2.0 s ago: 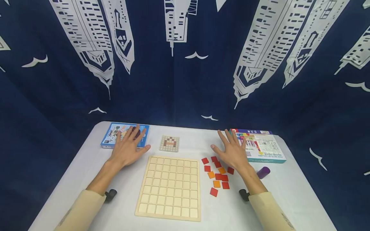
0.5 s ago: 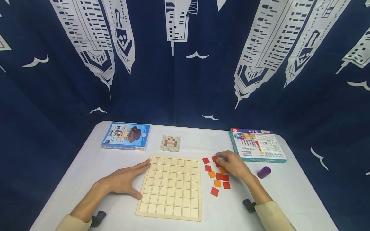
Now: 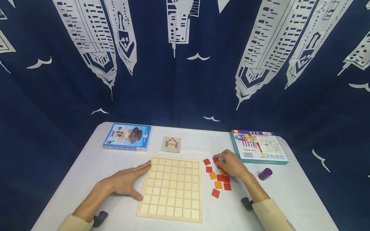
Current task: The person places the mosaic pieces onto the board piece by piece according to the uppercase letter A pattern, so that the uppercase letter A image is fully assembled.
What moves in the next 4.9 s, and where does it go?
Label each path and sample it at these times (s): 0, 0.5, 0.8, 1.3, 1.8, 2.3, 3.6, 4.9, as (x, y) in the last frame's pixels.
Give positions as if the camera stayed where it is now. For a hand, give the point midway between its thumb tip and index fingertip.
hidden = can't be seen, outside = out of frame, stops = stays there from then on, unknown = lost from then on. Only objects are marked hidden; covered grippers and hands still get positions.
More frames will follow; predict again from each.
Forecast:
red square mosaic tile: (216, 160) (215, 160) (216, 159) (217, 159) (215, 159) (211, 156) (177, 162) (176, 162)
right hand: (219, 161) (218, 161) (218, 161) (219, 161) (218, 159) (214, 155) (182, 161) (180, 162)

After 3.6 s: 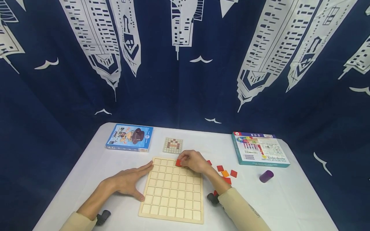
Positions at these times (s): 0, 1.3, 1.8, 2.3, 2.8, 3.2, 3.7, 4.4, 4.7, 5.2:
right hand: (183, 162) (181, 164) (181, 164) (181, 164) (181, 163) (190, 161) (205, 160) (211, 163) stops

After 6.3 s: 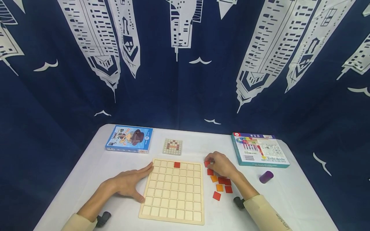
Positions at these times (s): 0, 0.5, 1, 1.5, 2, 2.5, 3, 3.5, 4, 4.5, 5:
red square mosaic tile: (207, 164) (207, 164) (207, 164) (200, 162) (186, 164) (172, 169) (169, 171) stops
right hand: (210, 165) (210, 164) (210, 164) (204, 161) (191, 162) (177, 167) (174, 169) stops

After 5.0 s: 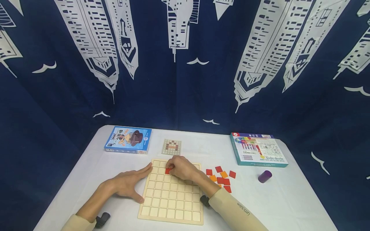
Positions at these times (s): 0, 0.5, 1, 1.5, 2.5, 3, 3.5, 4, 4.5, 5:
right hand: (172, 171) (173, 171) (190, 170) (209, 169) (211, 172) (211, 171) (210, 171) (209, 171) (209, 170) (205, 169)

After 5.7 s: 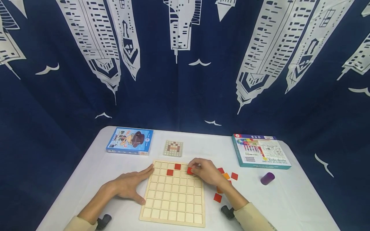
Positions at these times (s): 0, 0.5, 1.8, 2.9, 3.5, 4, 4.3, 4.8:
right hand: (194, 169) (189, 171) (188, 173) (188, 173) (194, 171) (217, 169) (221, 170) (222, 171)

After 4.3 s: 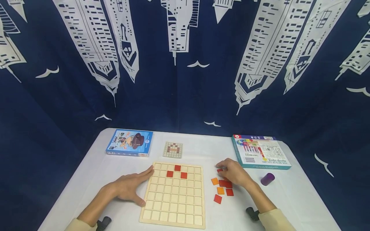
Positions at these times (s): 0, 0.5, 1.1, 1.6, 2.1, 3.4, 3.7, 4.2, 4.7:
red square mosaic tile: (220, 171) (220, 171) (220, 170) (219, 170) (217, 171) (214, 171) (212, 171) (203, 169) (189, 172)
right hand: (221, 171) (222, 172) (221, 172) (219, 172) (219, 172) (216, 171) (214, 170) (206, 167) (192, 170)

